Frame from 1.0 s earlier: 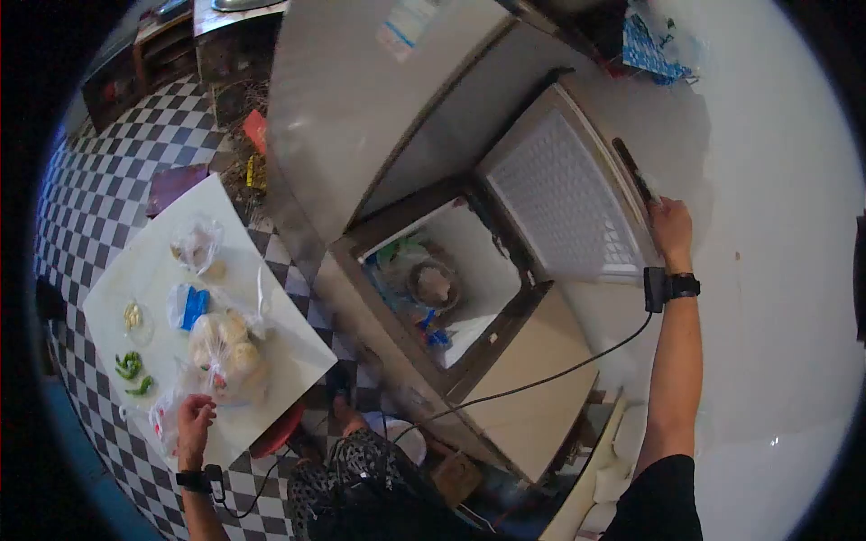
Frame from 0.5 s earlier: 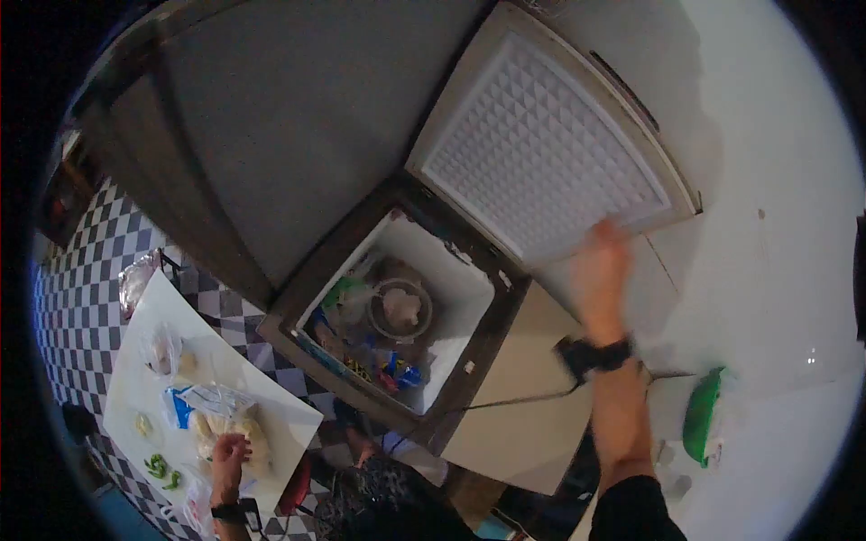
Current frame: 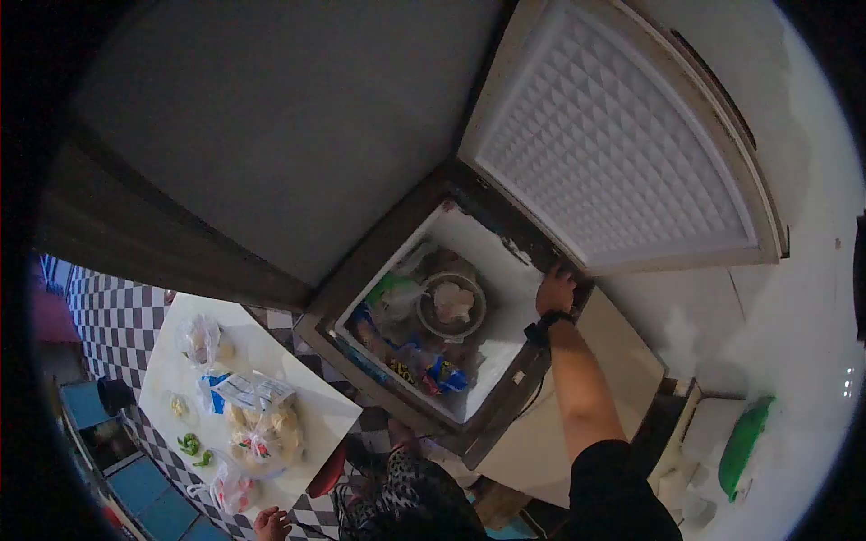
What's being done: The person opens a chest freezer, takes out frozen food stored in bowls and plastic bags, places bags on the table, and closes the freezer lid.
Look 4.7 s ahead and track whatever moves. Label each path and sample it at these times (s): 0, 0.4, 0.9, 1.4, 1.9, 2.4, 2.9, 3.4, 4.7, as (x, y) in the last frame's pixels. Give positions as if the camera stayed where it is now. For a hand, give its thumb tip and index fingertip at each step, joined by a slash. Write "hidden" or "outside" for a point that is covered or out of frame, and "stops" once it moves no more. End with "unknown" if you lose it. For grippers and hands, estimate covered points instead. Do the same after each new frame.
chest freezer lid: (616, 146) (616, 146) (616, 146) (616, 146) (616, 146) (616, 146) (616, 146) (609, 133) (449, 301)
left hand: (273, 513)/(273, 505) (281, 506)/(281, 501) (277, 500)/(277, 496) (280, 520)/(281, 515) (286, 521)/(285, 513) (284, 521)/(286, 514) (280, 515)/(281, 509) (279, 512)/(280, 504) outside
right hand: (549, 283)/(561, 265) (542, 293)/(545, 290) (617, 266)/(614, 248) (540, 291)/(550, 275) (527, 289)/(537, 277) (523, 297)/(524, 284) (535, 294)/(535, 278) (737, 153)/(752, 117) (370, 418)/(357, 395)

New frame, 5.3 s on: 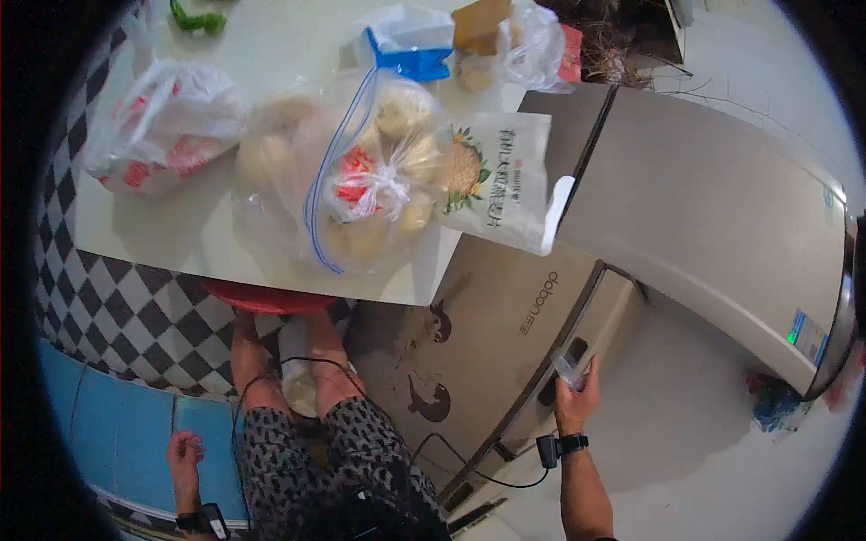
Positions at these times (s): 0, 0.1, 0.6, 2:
left hand: (190, 438)/(192, 435) (192, 443)/(194, 441) (152, 436)/(152, 430) unknown

